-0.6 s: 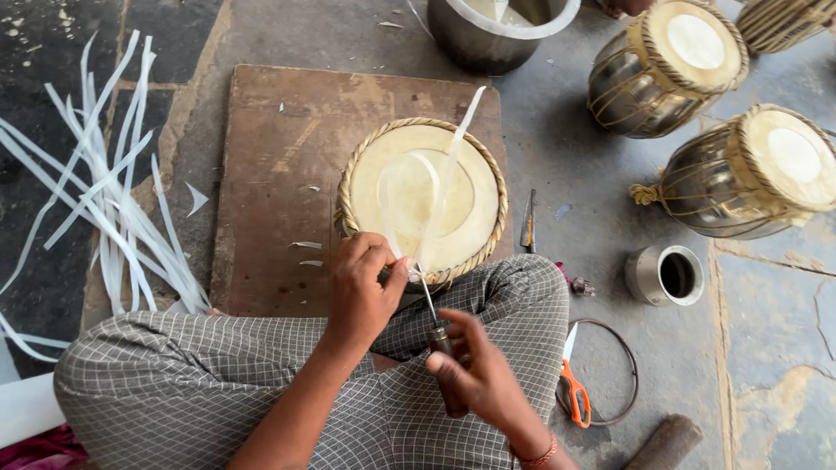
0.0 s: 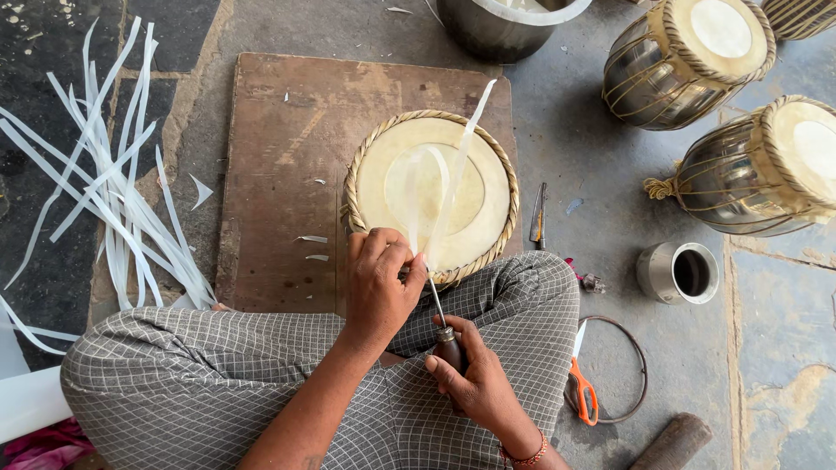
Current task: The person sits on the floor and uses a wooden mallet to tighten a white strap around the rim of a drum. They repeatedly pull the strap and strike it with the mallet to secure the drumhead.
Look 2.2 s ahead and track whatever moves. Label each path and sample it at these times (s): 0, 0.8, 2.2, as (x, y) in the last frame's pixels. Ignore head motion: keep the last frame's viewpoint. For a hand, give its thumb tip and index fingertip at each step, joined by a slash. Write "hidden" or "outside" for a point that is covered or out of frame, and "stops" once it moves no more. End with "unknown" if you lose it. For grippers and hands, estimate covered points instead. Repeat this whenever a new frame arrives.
right hand: (427, 359)/(437, 321) (427, 358)/(439, 320) (474, 463)/(471, 441)

